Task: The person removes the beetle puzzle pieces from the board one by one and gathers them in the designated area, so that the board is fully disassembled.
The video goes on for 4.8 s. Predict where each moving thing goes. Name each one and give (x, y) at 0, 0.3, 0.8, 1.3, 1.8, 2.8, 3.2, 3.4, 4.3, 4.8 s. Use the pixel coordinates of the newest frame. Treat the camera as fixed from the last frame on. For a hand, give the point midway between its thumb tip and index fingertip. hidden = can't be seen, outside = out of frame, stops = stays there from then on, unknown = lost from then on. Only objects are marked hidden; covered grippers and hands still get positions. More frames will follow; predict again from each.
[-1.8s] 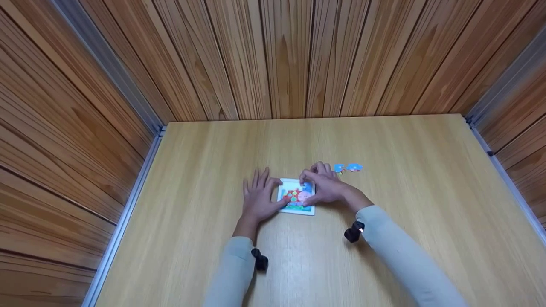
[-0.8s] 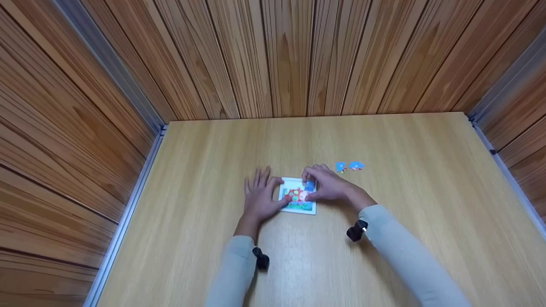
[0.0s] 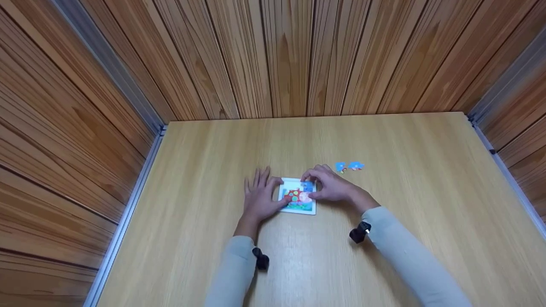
blue corner puzzle piece: (308, 186) (307, 186) (308, 185) (309, 185) (311, 184) (326, 175) (337, 170) (342, 167) (365, 162) (371, 164)
right hand: (309, 190) (308, 191) (310, 189) (310, 188) (312, 186) (328, 175) (339, 170) (345, 166) (367, 161) (373, 163)

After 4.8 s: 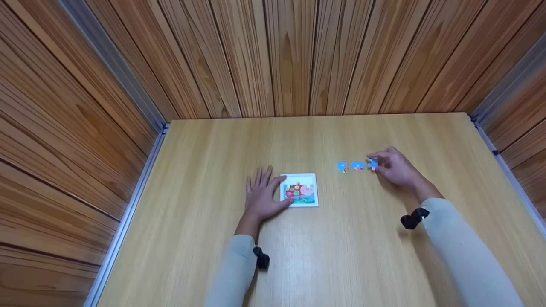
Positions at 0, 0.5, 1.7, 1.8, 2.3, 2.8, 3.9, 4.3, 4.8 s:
right hand: (375, 163) (378, 164) (376, 166) (375, 166) (367, 166) (354, 171) (323, 175) (311, 179) (302, 180)

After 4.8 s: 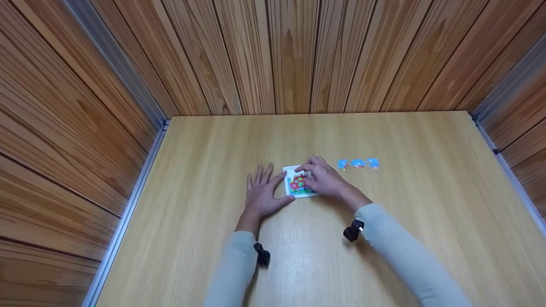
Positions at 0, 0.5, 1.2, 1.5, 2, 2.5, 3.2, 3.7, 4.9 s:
blue-edged red puzzle piece: (293, 182) (293, 182) (295, 181) (296, 180) (296, 180) (296, 180) (297, 179) (297, 179) (302, 175)

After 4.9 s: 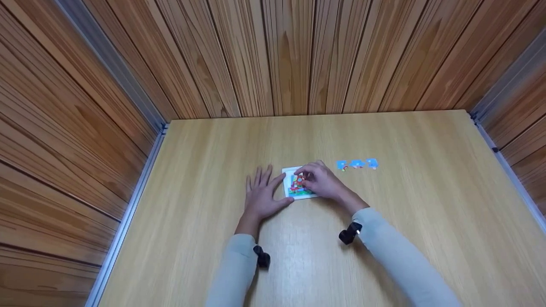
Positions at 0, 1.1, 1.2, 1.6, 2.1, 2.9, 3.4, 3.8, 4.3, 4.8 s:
blue-edged red puzzle piece: (299, 177) (317, 173) (320, 172) (326, 170) (338, 170) (345, 178) stops
right hand: (302, 180) (321, 173) (323, 173) (332, 170) (344, 169) (351, 178) (352, 178) (353, 178) (353, 175) (346, 176)

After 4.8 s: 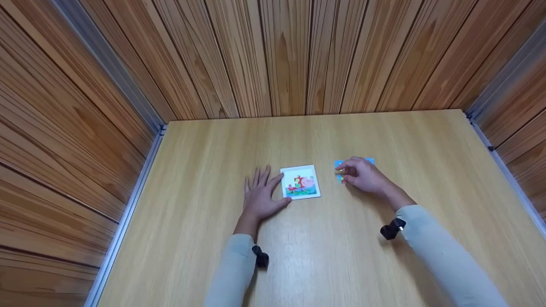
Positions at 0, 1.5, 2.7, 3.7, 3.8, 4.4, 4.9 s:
right hand: (344, 175) (304, 178) (300, 186) stops

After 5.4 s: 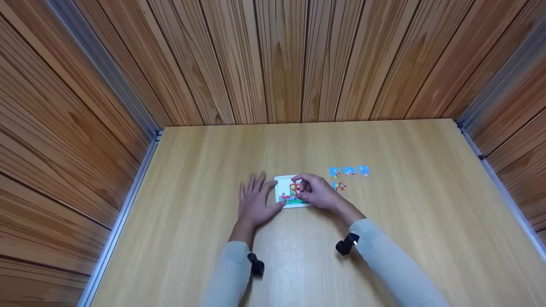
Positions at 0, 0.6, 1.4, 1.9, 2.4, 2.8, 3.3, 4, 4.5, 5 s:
red spotted puzzle piece: (295, 188) (306, 185) (326, 180) (339, 179) (349, 180) (353, 183) stops
right hand: (299, 189) (310, 185) (329, 179) (342, 178) (352, 180) (356, 184) (356, 184) (361, 186) (361, 186) (351, 183)

